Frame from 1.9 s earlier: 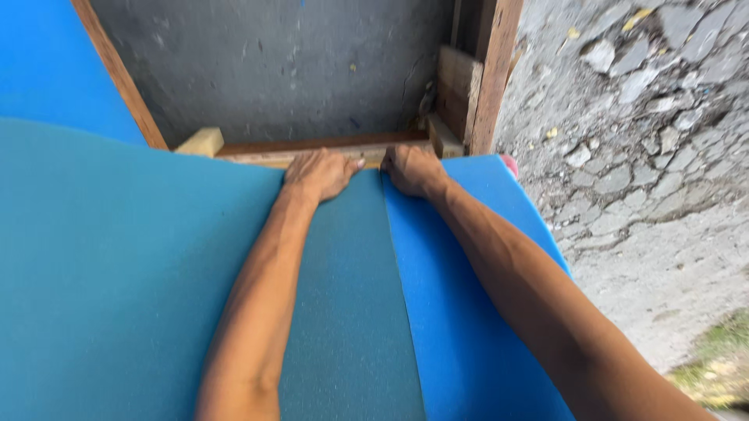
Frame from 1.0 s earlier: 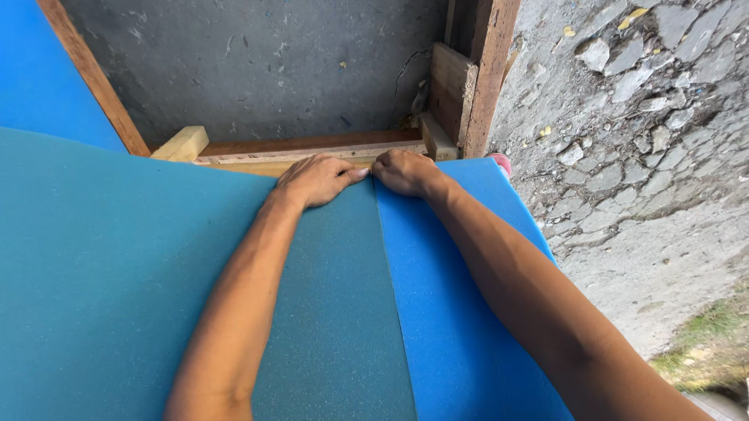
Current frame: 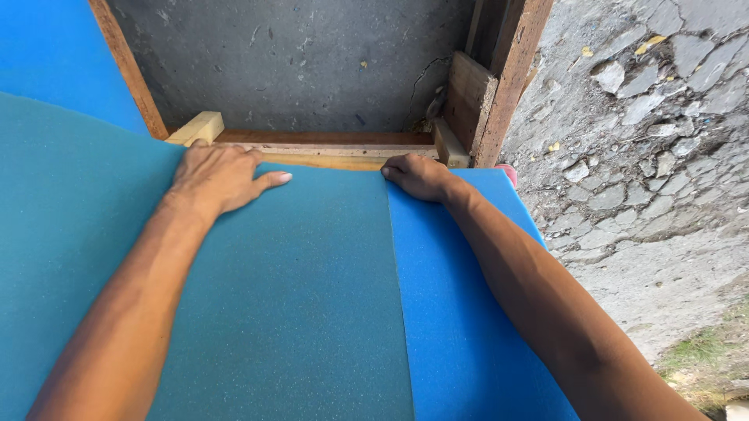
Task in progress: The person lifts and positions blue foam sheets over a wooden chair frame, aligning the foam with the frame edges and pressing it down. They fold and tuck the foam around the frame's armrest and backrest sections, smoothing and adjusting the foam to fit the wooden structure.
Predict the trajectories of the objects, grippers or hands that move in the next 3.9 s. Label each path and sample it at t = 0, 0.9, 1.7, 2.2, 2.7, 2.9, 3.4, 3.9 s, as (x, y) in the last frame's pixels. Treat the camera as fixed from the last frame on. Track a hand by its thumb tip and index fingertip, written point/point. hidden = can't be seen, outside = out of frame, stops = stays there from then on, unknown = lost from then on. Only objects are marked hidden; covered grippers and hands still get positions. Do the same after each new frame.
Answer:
teal foam sheet: (222, 281) (235, 285) (163, 275) (167, 272) (164, 252) (176, 262) (176, 264) (169, 269)
left hand: (291, 176)/(262, 165) (297, 173)/(275, 167) (302, 165)/(283, 169) (307, 157)/(289, 157) (305, 148)/(287, 144) (309, 156)/(292, 148) (319, 156)/(304, 162) (323, 160)/(303, 175)
right hand: (387, 168)/(385, 171) (377, 175)/(382, 169) (343, 175)/(353, 167) (345, 169)/(350, 163) (349, 161)/(357, 157) (349, 164)/(358, 157) (348, 164)/(355, 168) (342, 164)/(354, 168)

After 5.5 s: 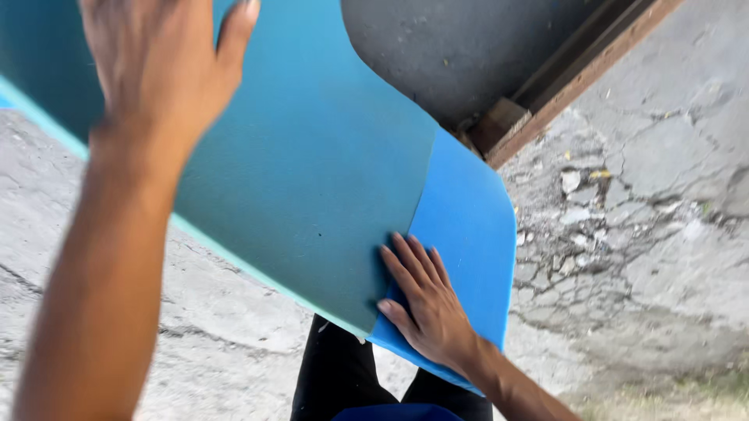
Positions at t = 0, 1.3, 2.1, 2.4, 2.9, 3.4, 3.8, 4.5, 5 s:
teal foam sheet: (275, 152) (270, 180) (288, 170) (295, 168) (291, 154) (325, 166) (342, 168) (276, 149) (284, 169)
left hand: (216, 49)/outside (247, 184)/(213, 154) (230, 167)/(209, 155) (236, 162)/(233, 158) (230, 169)/(200, 155) (244, 194)/(198, 186) (221, 202)/(208, 200) (200, 212)/(120, 206) (199, 117)/(180, 76)
right hand: (379, 302)/(385, 249) (259, 51)/outside (268, 54)/(235, 19) (266, 72)/(247, 20) (280, 49)/outside (368, 42)/outside (373, 108)/(360, 60) (345, 26)/outside (308, 30)/outside

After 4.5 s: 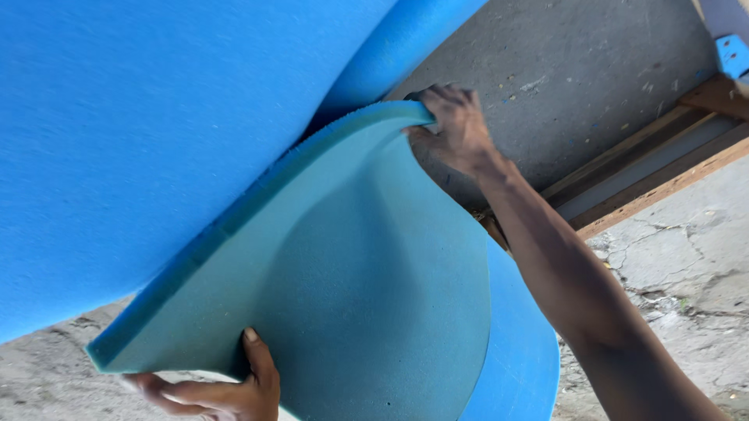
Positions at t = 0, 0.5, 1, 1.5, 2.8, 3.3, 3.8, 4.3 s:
teal foam sheet: (334, 275) (322, 269) (397, 334) (365, 307) (374, 304) (364, 293) (344, 294) (356, 292)
left hand: (239, 339)/(167, 369) (293, 299)/(277, 251) (411, 212)/(411, 190) (421, 157)/(421, 143) (363, 181)/(350, 158) (356, 174)/(340, 151) (342, 163)/(331, 151) (348, 160)/(336, 161)
right hand: (408, 134)/(412, 107) (365, 126)/(377, 94) (438, 165)/(436, 137) (392, 171)/(398, 145) (372, 164)/(363, 134) (357, 150)/(345, 132) (376, 163)/(370, 127) (357, 166)/(353, 136)

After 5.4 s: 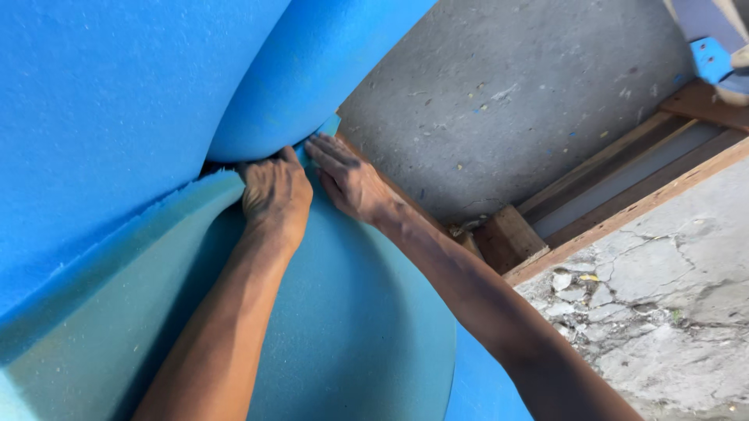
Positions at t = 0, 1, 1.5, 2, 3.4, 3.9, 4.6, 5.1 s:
teal foam sheet: (298, 322) (306, 324) (305, 315) (297, 310) (299, 301) (306, 303) (292, 318) (306, 303)
left hand: (292, 169)/(279, 154) (285, 190)/(280, 169) (285, 159)/(276, 147) (299, 167)/(290, 166) (281, 172)/(274, 184) (286, 170)/(278, 172) (288, 166)/(283, 159) (256, 223)/(238, 180)
right hand: (318, 172)/(308, 139) (317, 165)/(305, 143) (316, 170)/(304, 141) (297, 151)/(294, 135) (291, 147)/(280, 141) (307, 168)/(296, 149) (309, 174)/(294, 149) (309, 181)/(291, 157)

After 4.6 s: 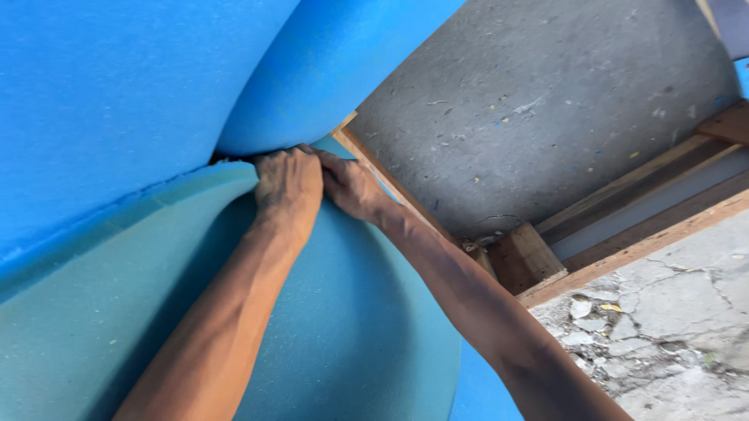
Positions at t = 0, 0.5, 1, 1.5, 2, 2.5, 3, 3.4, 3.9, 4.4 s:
teal foam sheet: (293, 316) (304, 300) (323, 304) (315, 310) (295, 320) (312, 305) (297, 299) (317, 282) (304, 285) (299, 284)
left hand: (302, 166)/(298, 159) (258, 214)/(245, 171) (262, 231)/(254, 224) (259, 211)/(252, 212) (258, 203)/(248, 208) (253, 208)/(245, 216) (244, 207)/(239, 203) (248, 210)/(240, 213) (234, 214)/(225, 230) (244, 225)/(231, 222)
right hand: (320, 175)/(309, 150) (319, 181)/(304, 157) (308, 193)/(290, 177) (290, 174)/(284, 169) (310, 177)/(305, 155) (305, 171)/(298, 152) (324, 159)/(322, 139) (322, 151)/(316, 134) (328, 151)/(322, 147) (314, 158)/(308, 149)

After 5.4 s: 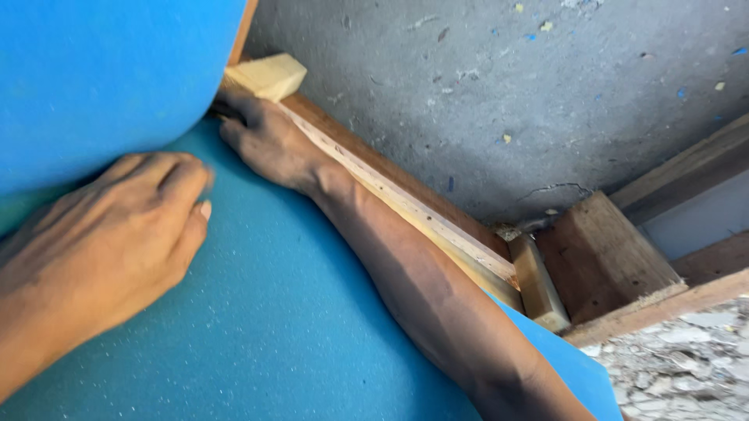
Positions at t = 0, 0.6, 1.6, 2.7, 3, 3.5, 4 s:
teal foam sheet: (246, 316) (262, 304) (257, 327) (208, 314) (194, 337) (131, 418) (159, 378)
left hand: (201, 220)/(189, 185) (207, 219)/(176, 166) (221, 197)/(181, 146) outside outside outside outside
right hand: (225, 124)/(206, 89) (202, 132)/(192, 113) (207, 149)/(197, 123) (197, 170)/(177, 149) (179, 170)/(176, 144) (149, 229)/(89, 174) (188, 215)/(166, 187)

